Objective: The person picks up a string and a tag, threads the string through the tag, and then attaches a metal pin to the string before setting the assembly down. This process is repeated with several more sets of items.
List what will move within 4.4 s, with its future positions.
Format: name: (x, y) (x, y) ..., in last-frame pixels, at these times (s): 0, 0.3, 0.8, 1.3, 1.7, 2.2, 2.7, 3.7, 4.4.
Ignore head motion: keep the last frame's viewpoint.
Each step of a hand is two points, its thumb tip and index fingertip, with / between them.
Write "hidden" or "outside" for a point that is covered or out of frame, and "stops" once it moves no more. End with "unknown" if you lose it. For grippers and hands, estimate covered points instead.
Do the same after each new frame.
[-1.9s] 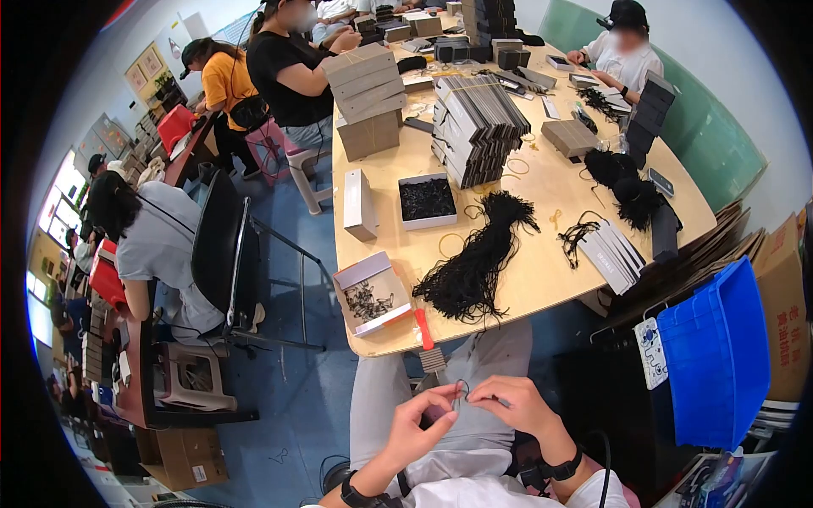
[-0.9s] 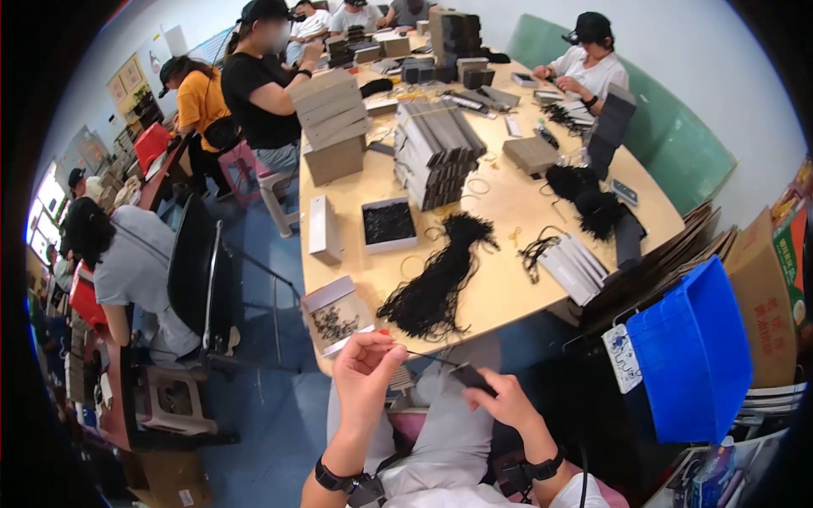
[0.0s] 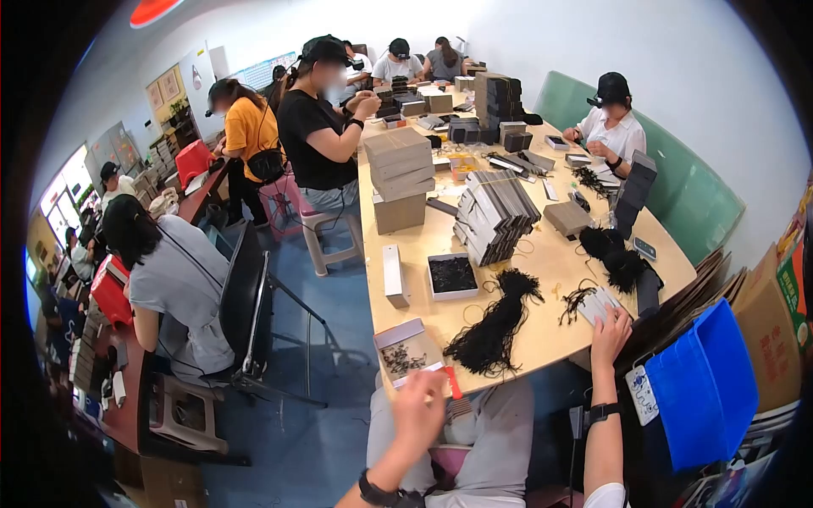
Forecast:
black string: hidden hidden (496, 376) (479, 388) (481, 389) (484, 397) (482, 396) (481, 397) (447, 391)
left hand: (445, 388)/(443, 379) (423, 356)/(414, 349) (420, 345)/(410, 342) (461, 391)/(460, 386) (466, 399)/(465, 383) (470, 403)/(468, 385) (470, 405)/(468, 387) (474, 407)/(471, 399) (432, 391)/(428, 394)
right hand: (597, 318)/(606, 307) (525, 348)/(528, 341) (515, 380)/(513, 375) (496, 388)/(497, 381) (488, 403)/(490, 386) (489, 408)/(487, 389) (489, 402)/(489, 388) (481, 405)/(480, 403) (559, 379)/(543, 372)

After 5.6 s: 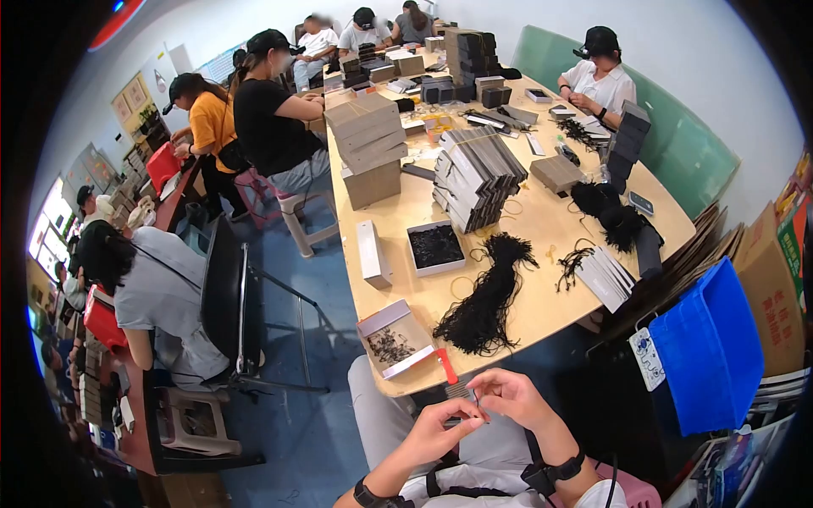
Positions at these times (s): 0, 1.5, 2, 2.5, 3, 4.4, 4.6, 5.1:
black string: (475, 401) (484, 420) (487, 408) (475, 398) (476, 407) (464, 403) (466, 405) (471, 403)
left hand: (480, 422)/(481, 419) (483, 411)/(487, 414) (481, 410)/(483, 399) (468, 400)/(477, 399) (483, 414)/(480, 410) (471, 403)/(467, 397) (469, 403)/(465, 395) (468, 406)/(472, 402)
right hand: (481, 404)/(472, 387) (489, 409)/(488, 405) (492, 405)/(494, 402) (486, 402)/(487, 400) (488, 406)/(487, 402) (481, 399)/(486, 395) stops

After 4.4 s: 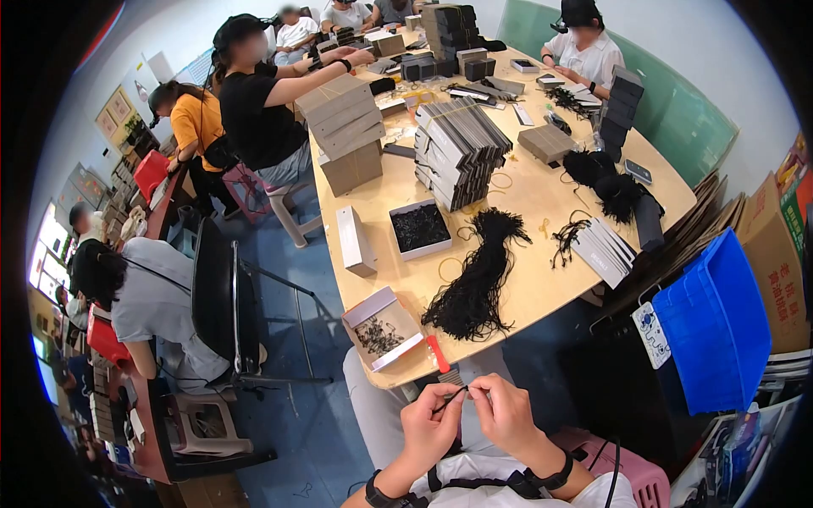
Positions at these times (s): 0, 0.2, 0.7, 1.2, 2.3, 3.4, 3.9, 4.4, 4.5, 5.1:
black string: (453, 396) (455, 397) (461, 395) (465, 396) (455, 399) (473, 412) (488, 395) (473, 395) stops
left hand: (461, 395)/(457, 389) (460, 395)/(455, 387) (459, 398)/(463, 393) (459, 399)/(463, 396) (460, 399)/(462, 395) (452, 411)/(451, 405) (448, 404)/(449, 401) (443, 403)/(450, 392) stops
right hand: (471, 391)/(476, 386) (474, 392)/(477, 389) (479, 395)/(473, 389) (476, 400)/(471, 390) (481, 400)/(474, 390) (487, 411)/(486, 408) (520, 390)/(521, 386) (487, 398)/(487, 393) (485, 398)/(484, 394) (479, 401)/(478, 396)

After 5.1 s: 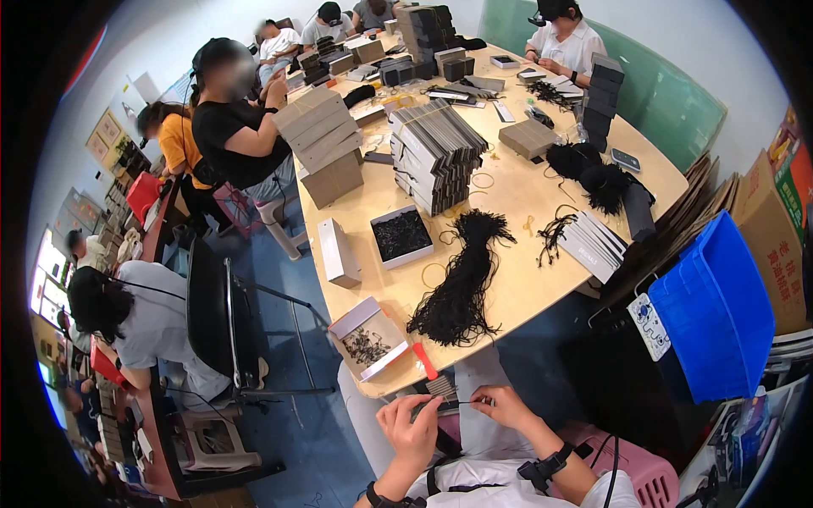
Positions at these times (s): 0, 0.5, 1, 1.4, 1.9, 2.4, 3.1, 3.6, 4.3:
black string: (464, 403) (467, 403) (464, 412) (468, 426) (466, 418) (469, 416) (461, 409) (445, 365) (537, 264)
black and white paper tag: (420, 408) (458, 393) (436, 418) (432, 426) hidden hidden (487, 411) (505, 376) (576, 274)
left hand: (431, 410)/(438, 399) (442, 413)/(438, 409) (450, 413)/(444, 410) (452, 419)/(447, 418) (462, 429)/(459, 424) (468, 425)/(468, 416) (441, 405)/(442, 387) (409, 364)/(407, 349) (485, 351)/(476, 322)
right hand: (473, 405)/(472, 400) (473, 404)/(472, 400) (474, 417)/(472, 414) (487, 415)/(481, 413) (467, 423)/(468, 417) (467, 417)/(472, 404) (479, 424)/(465, 402) (506, 395)/(510, 360) (590, 290)/(595, 288)

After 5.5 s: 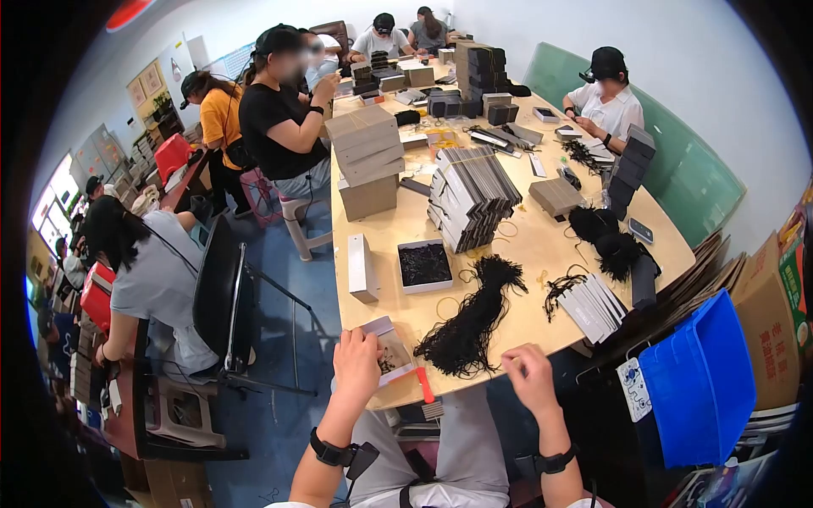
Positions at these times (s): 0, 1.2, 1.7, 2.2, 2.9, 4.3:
black string: (490, 370) (474, 402) (460, 408) (455, 401) (460, 408) (460, 428)
left hand: (377, 353)/(376, 349) (437, 407)/(438, 404) (447, 413)/(446, 402) (450, 413)/(447, 398) (455, 411)/(453, 406) (460, 444)/(458, 442)
right hand: (506, 361)/(509, 358) (473, 408)/(474, 407) (470, 405)/(472, 399) (465, 403)/(469, 398) (459, 411)/(462, 410) (471, 442)/(465, 435)

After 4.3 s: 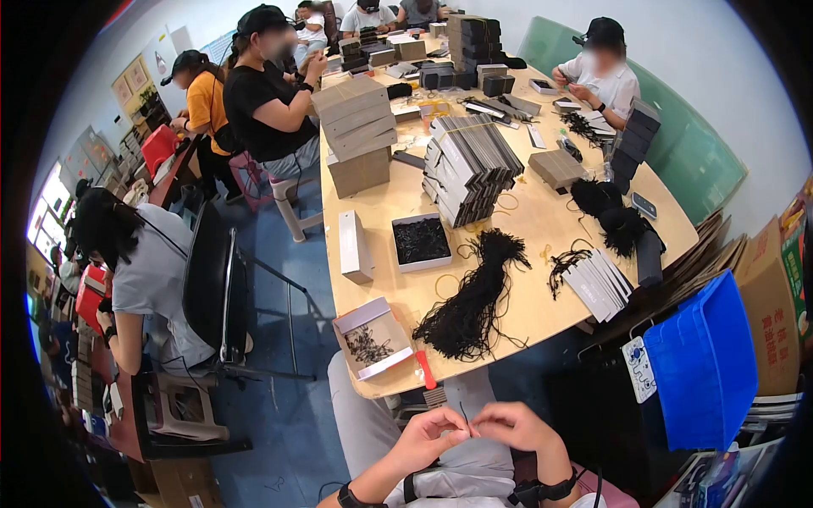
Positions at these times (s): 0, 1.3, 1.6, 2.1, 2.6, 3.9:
black string: (465, 417) (464, 432) (469, 427) (467, 441) (473, 438) (462, 417)
left hand: (465, 434)/(463, 432) (462, 425)/(462, 422) (462, 428)/(462, 425) (471, 434)/(471, 435) (472, 438)/(472, 439) (469, 420)/(468, 413)
right hand: (477, 431)/(470, 423) (478, 427)/(477, 420) (471, 430)/(478, 420) (474, 438)/(478, 430) (479, 438)/(478, 430) (480, 415)/(483, 412)

